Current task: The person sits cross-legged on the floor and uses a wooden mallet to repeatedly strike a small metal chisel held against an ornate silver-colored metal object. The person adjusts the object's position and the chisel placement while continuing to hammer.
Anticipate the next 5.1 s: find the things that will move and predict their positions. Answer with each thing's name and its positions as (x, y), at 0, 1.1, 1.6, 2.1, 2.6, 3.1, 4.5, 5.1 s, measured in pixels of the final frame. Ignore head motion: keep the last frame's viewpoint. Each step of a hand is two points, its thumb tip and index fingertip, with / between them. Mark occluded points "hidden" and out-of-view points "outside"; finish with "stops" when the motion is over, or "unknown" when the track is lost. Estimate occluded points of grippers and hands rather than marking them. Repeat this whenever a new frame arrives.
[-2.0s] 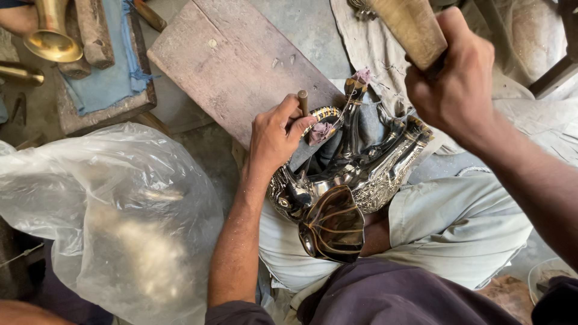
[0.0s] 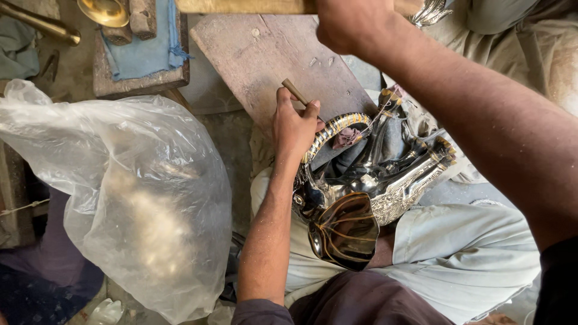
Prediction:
wooden mallet stick: (289, 5) outside (389, 1) (404, 9) (390, 11) (417, 9) (433, 74) (437, 96)
small metal chisel: (299, 95) (313, 86) (308, 89) (316, 85) (315, 91) (324, 91) (332, 103) (312, 100)
left hand: (317, 102)/(300, 96) (328, 102)/(313, 93) (327, 102)/(308, 97) (330, 100)/(315, 86) (329, 104)/(312, 96) (335, 107)/(319, 93) (340, 118)/(329, 104) (345, 133)/(338, 120)
right hand: (332, 16)/(332, 10) (407, 2)/outside unknown

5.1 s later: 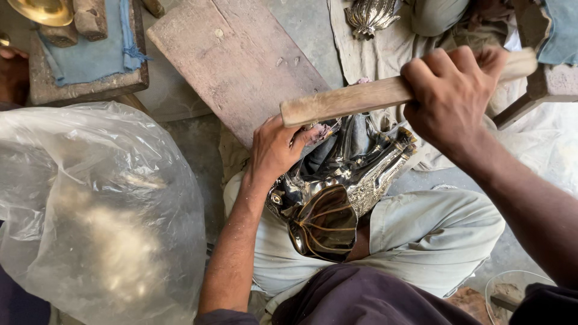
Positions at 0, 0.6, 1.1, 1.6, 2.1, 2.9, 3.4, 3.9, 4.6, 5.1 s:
wooden mallet stick: (402, 88) (408, 34) (298, 10) (254, 19) (301, 29) (355, 5) (322, 13) (346, 16) (348, 20) (352, 29)
small metal chisel: (283, 98) (264, 96) (271, 92) (270, 92) (278, 87) (272, 92) (272, 92) (275, 92) (284, 98) (283, 102)
left hand: (318, 129)/(310, 117) (286, 100)/(272, 98) (289, 99)/(277, 100) (289, 100)/(276, 102) (292, 100)/(284, 92) (292, 102)/(271, 91) (290, 101)/(272, 94) (292, 104)/(275, 94) (299, 108)/(282, 100) (301, 110)/(285, 108)
right hand: (416, 75)/(418, 78) (407, 87)/(420, 63) (329, 21)/outside (295, 6)/(290, 4) (341, 8)/(333, 5) (395, 13)/outside (358, 5)/(349, 1) (384, 5)/(380, 7) (394, 30)/(389, 25) (404, 40)/(390, 33)

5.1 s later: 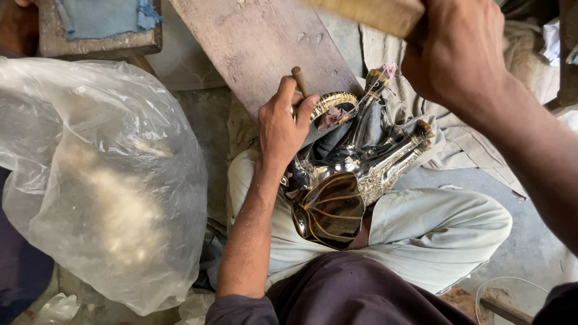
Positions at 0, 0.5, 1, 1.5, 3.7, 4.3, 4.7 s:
wooden mallet stick: (384, 13) (403, 24) (440, 43) (423, 66) outside outside outside
small metal chisel: (300, 84) (312, 84) (309, 90) (320, 97) (265, 70) (282, 74) (289, 74)
left hand: (317, 94)/(301, 90) (324, 97)/(308, 90) (323, 101)/(307, 100) (329, 108)/(315, 99) (286, 75)/(275, 75) (301, 84)/(275, 65) (307, 86)/(285, 70)
right hand: (438, 31)/(424, 22) (441, 36)/(432, 23) (433, 42)/(433, 35) (429, 67)/(431, 59) outside (402, 6)/outside (383, 4)/outside

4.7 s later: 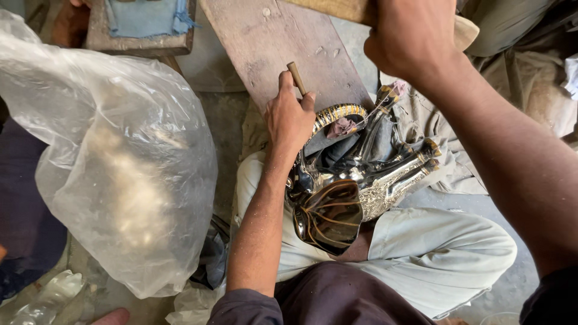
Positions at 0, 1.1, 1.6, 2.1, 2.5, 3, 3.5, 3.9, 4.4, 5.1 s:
wooden mallet stick: (366, 11) (399, 21) (344, 67) (277, 109) (277, 109) (277, 109) (277, 109) (299, 89) (377, 27) (407, 60)
small metal chisel: (298, 80) (301, 87) (299, 95) (300, 92) (289, 90) (300, 96) (296, 93) (291, 86) (305, 94) (308, 107)
left hand: (313, 93)/(295, 76) (315, 101)/(299, 88) (313, 103)/(300, 94) (307, 103)/(298, 95) (299, 100)/(288, 89) (311, 106)/(299, 96) (308, 101)/(296, 97) (307, 98)/(292, 89) (319, 105)/(304, 95) (323, 110)/(309, 106)
right hand: (390, 23)/(387, 14) (421, 30)/(417, 12) (347, 80)/(350, 42) (355, 78)/(366, 56) (386, 64)/(401, 39) (393, 55)/(409, 24) (396, 50)/(417, 15) (325, 102)/(348, 84) (425, 73)/(433, 44) (434, 63)/(439, 53)

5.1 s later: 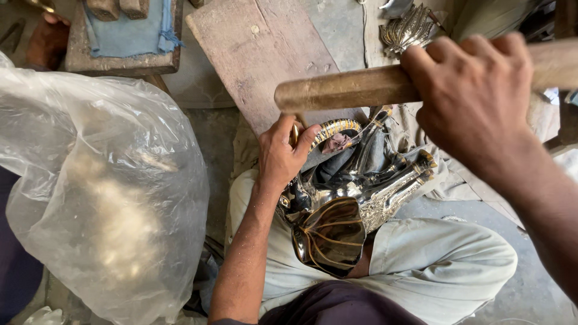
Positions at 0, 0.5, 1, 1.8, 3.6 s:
wooden mallet stick: (411, 83) (399, 52) (420, 87) (525, 99) (226, 51)
small metal chisel: (301, 122) (319, 114) (294, 128) (305, 126) (265, 114)
left hand: (316, 125)/(302, 121) (323, 128)/(317, 116) (312, 132)/(296, 120) (318, 132)/(304, 124) (286, 117)/(267, 119)
right hand: (423, 74)/(428, 64) (431, 81)/(433, 72) (454, 112)/(459, 87) (434, 101)/(433, 90) (286, 28)/(281, 22)

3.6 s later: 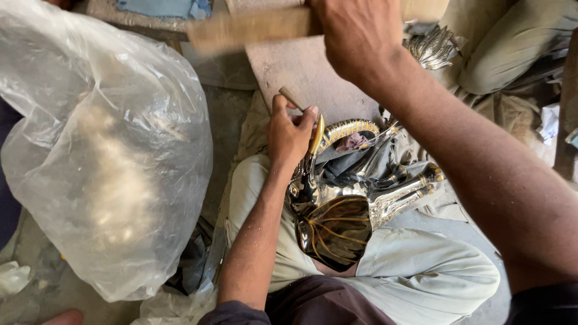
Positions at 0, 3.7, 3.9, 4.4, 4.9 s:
wooden mallet stick: (307, 22) (386, 48) (391, 60) (407, 96) (446, 127)
small metal chisel: (294, 100) (326, 99) (325, 102) (318, 118) (339, 127)
left hand: (314, 108)/(294, 106) (340, 113)/(328, 104) (340, 116)/(324, 109) (337, 113)/(326, 121) (351, 133)/(343, 126)
right hand: (336, 17)/(332, 11) (443, 95)/(439, 79) unknown

